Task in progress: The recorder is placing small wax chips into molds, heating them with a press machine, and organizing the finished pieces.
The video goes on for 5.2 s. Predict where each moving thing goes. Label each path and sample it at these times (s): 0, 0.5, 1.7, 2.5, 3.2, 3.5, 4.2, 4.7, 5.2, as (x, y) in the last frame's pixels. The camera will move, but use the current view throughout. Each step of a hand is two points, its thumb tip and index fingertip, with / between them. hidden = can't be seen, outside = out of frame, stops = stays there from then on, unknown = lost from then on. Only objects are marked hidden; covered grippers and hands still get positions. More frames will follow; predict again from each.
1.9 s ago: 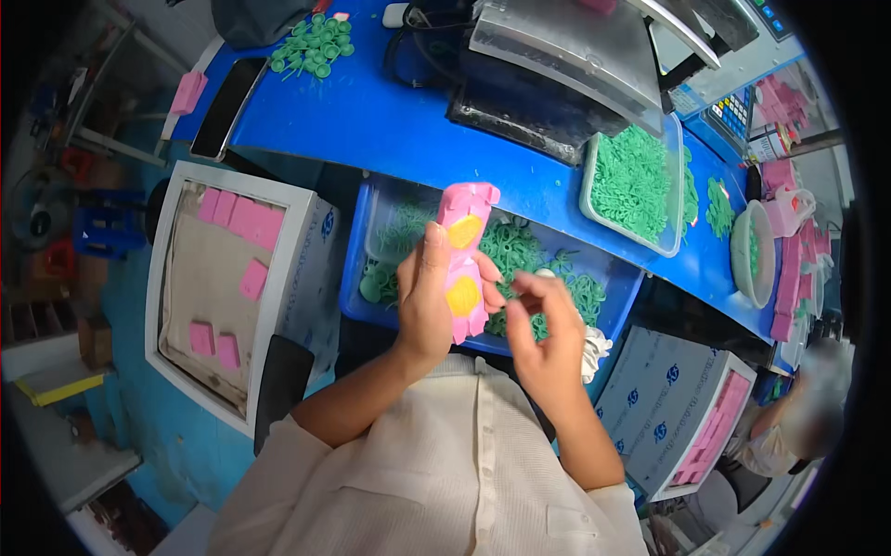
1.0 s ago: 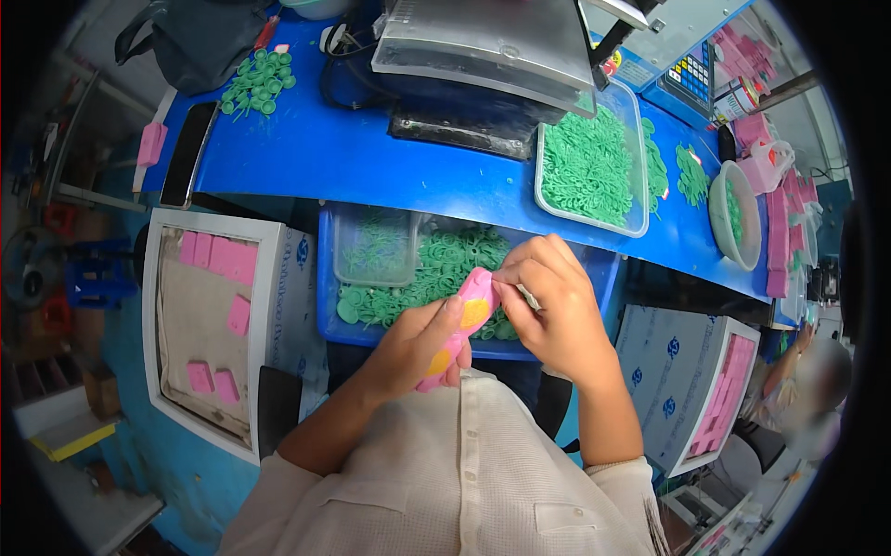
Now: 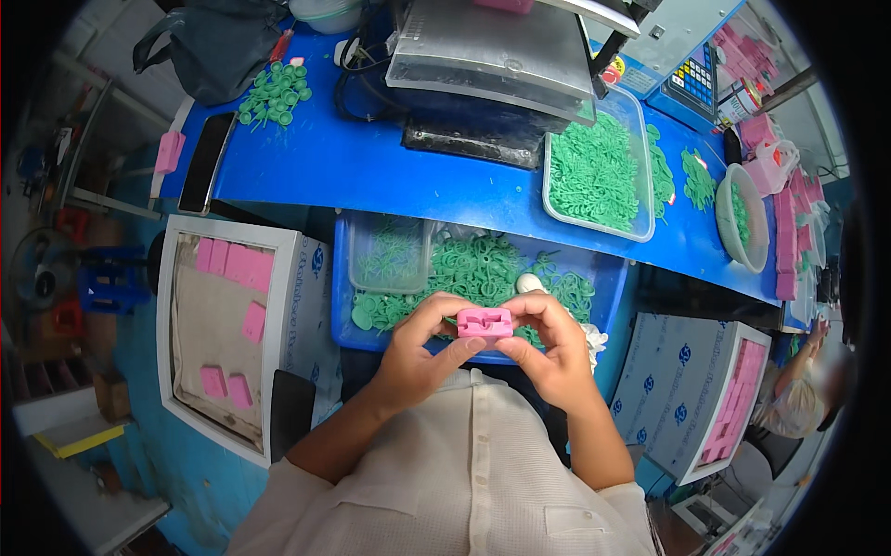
pink silicone mold with oval yellow cavities: (484, 324) (486, 326) (488, 336) (495, 322) (485, 316) (478, 307) (502, 336) (638, 326) (463, 290)
pink rectangular silicone mold: (504, 4) (504, 4) (504, 4) (504, 4) (504, 4) (504, 4) (508, 17) (510, 28) (455, 210)
flat metal plate: (491, 60) (491, 60) (491, 60) (491, 60) (491, 60) (491, 60) (491, 60) (500, 127) (415, 293)
left hand: (480, 342)/(476, 305) (479, 342)/(477, 308) (501, 345)/(495, 325) (490, 342)/(477, 321) (475, 340)/(471, 322) (469, 336)/(466, 305) (490, 278)/(486, 282) (404, 161)/(441, 188) (381, 354)/(411, 336)
right hand: (495, 345)/(502, 307) (496, 344)/(501, 320) (526, 333)/(516, 307) (501, 345)/(520, 296) (509, 345)/(523, 336) (505, 343)/(522, 317) (483, 370)/(522, 292) (683, 335)/(603, 287) (469, 347)/(465, 255)

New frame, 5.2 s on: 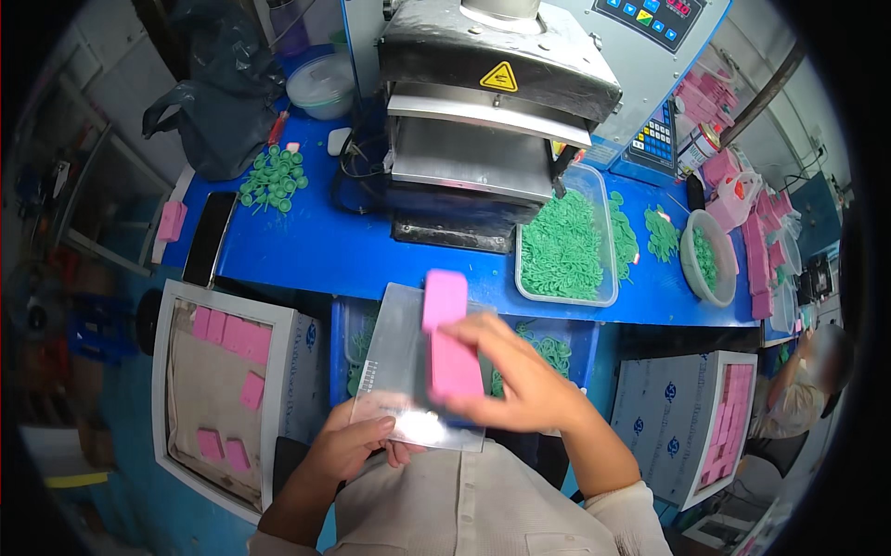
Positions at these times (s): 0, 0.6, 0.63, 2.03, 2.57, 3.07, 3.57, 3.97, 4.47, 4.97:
pink silicone mold with oval yellow cavities: (454, 367) (470, 409) (469, 410) (481, 121) hidden hidden hidden hidden hidden hidden
pink rectangular silicone mold: (444, 299) (428, 271) (428, 271) (432, 275) (298, 328) (237, 378) stops
pink silicone mold with small round cavities: (237, 455) (237, 455) (237, 455) (237, 455) (237, 455) (239, 440) (241, 426) (404, 394) (463, 403) (473, 395)
flat metal plate: (411, 368) (441, 421) (441, 423) (469, 175) stops
left hand: (382, 421)/(407, 404) (413, 483)/(430, 467) (414, 484)/(431, 469) (474, 293)/(413, 272) (318, 345)/(290, 325) (245, 390)/(232, 376) (256, 435)/(233, 425) (423, 414)/(387, 375) (466, 418)/(442, 409) (480, 448)/(492, 402)
right hand: (460, 411)/(453, 337) (466, 440)/(494, 384) (466, 442)/(497, 389) (527, 229)/(522, 181) (562, 198)/(549, 180) (569, 196)/(556, 172) (563, 201)/(555, 173) (416, 411)/(430, 395) (484, 396)/(480, 401) (492, 358)/(500, 362)

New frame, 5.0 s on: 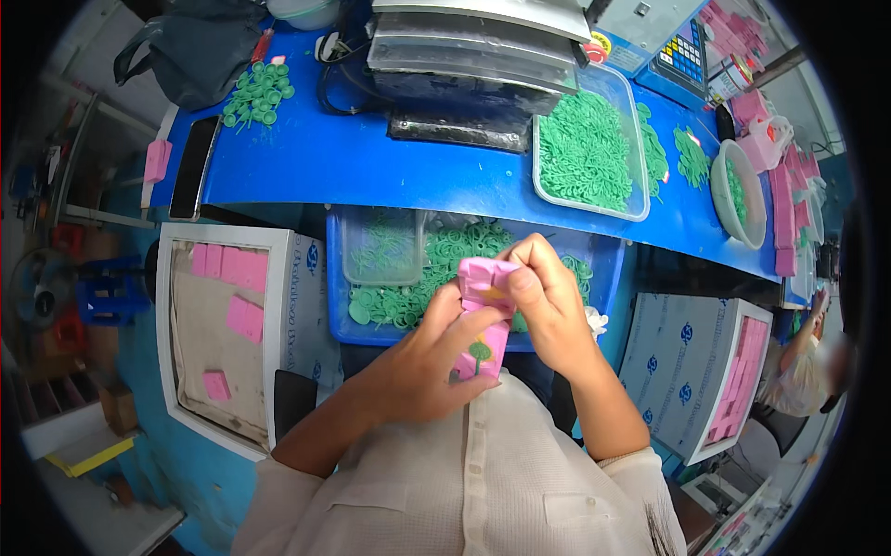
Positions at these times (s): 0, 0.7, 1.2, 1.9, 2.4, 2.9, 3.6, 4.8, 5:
pink silicone mold with small round cavities: (482, 317) (485, 283) (502, 327) (498, 326) (487, 339) (458, 352) (451, 364) (480, 351) (490, 355)
round green wax piece with stem: (479, 352) (498, 313) (501, 327) (496, 322) (497, 333) (537, 280) (477, 307) (461, 300) (473, 301)
left hand: (490, 381)/(505, 326) (501, 355)/(465, 255) (503, 401)/(516, 276) (506, 374)/(488, 285) (490, 378)/(489, 307) (489, 329)/(480, 318) (483, 326)/(486, 313) (468, 309)/(464, 310) (479, 313)/(474, 311)
right hand: (504, 272)/(514, 278) (524, 308)/(487, 327) (529, 332)/(477, 328) (516, 361)/(522, 308) (522, 344)/(526, 320) (543, 296)/(555, 291) (503, 326)/(509, 317) (497, 285)/(477, 311) (494, 310)/(485, 318)

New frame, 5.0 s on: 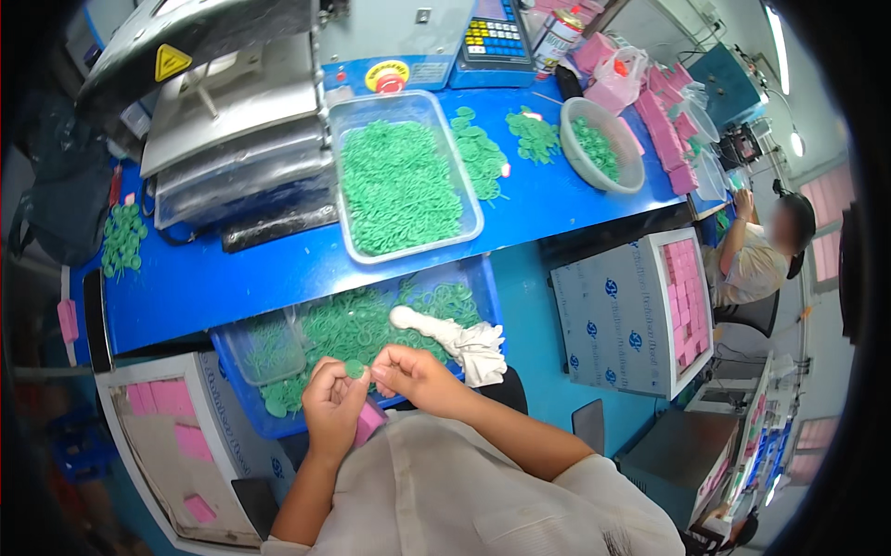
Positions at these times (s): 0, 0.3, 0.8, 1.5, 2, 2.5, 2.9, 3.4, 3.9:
pink silicone mold with small round cavities: (368, 421) (380, 418) (385, 404) (298, 376) (284, 367) (281, 363) (315, 369) (323, 371) (359, 390)
white knotted cloth powder pouch: (454, 341) (454, 341) (454, 341) (454, 341) (437, 321) (368, 387) (374, 342) (430, 343) (365, 346)
round green wax piece with stem: (355, 368) (504, 232) hidden hidden hidden hidden hidden hidden hidden
left hand: (365, 376)/(359, 377) (375, 386)/(370, 376) (365, 399)/(355, 378) (257, 357)/(313, 354) (234, 358)/(295, 340) (230, 356)/(294, 331) (264, 353)/(330, 337) (269, 351)/(324, 327) (364, 411)/(359, 379)
right hand: (376, 369)/(374, 378) (517, 246)/(508, 258) (407, 392)/(399, 375) (397, 405)/(382, 374) (455, 365)/(467, 325) (410, 412)/(410, 373) (408, 374)/(411, 338) (441, 377)/(445, 335) (372, 391)/(374, 352)

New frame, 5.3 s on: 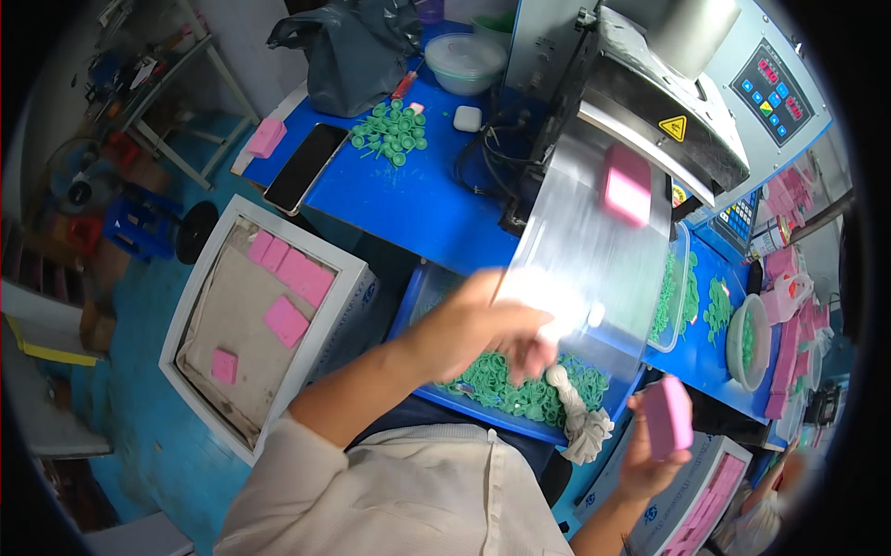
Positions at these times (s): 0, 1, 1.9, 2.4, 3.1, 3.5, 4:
pink silicone mold with oval yellow cavities: (626, 185) (450, 213) (450, 213) (450, 213) (450, 213) (383, 239) (265, 302)
pink silicone mold with small round cavities: (667, 417) (501, 319) (551, 348) (626, 250) (621, 157) hidden hidden
flat metal plate: (592, 257) (466, 336) (494, 373) (593, 312) (601, 193) stops
left hand: (547, 307)/(558, 324) (436, 409)/(453, 408) (443, 454)/(458, 446) (507, 405)/(528, 407) (475, 246)/(457, 189) (407, 257)/(380, 226) (269, 309)/(259, 297)
right hand: (690, 460)/(662, 381) (479, 372)/(514, 291) (503, 401)/(567, 324) (574, 460)/(630, 347) (638, 274)/(645, 238) (652, 239)/(649, 211) (661, 239)/(661, 211)

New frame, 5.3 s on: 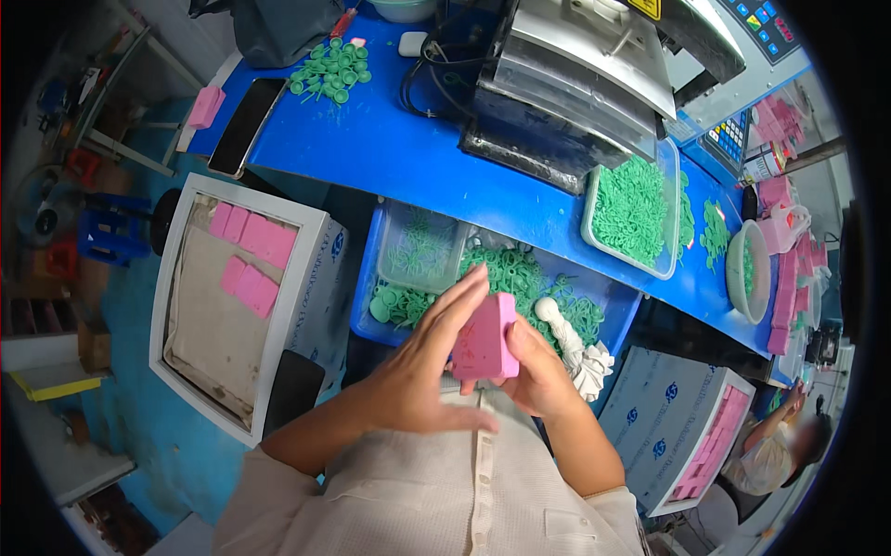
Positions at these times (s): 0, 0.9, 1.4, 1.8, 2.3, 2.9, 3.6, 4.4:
pink silicone mold with large leaf cavity: (486, 338) (488, 323) (479, 338) (489, 326) (486, 307) (489, 339) (488, 360) (486, 372)
branch-shaped green wax piece: hidden (460, 335) (484, 338) (500, 339) (513, 342) (507, 351) (507, 355) (507, 364)
left hand: (495, 421)/(496, 297) (475, 354)/(482, 286) (477, 373)/(508, 338) (491, 370)/(503, 309) (503, 373)/(500, 273) (496, 426)/(480, 282) (501, 399)/(471, 325) (495, 408)/(466, 343)
right hand: (511, 324)/(463, 313) (550, 309)/(521, 316) (509, 333)/(510, 321) (517, 339)/(484, 337) (540, 342)/(505, 321) (534, 361)/(499, 340) (512, 385)/(536, 349) (517, 394)/(529, 364)

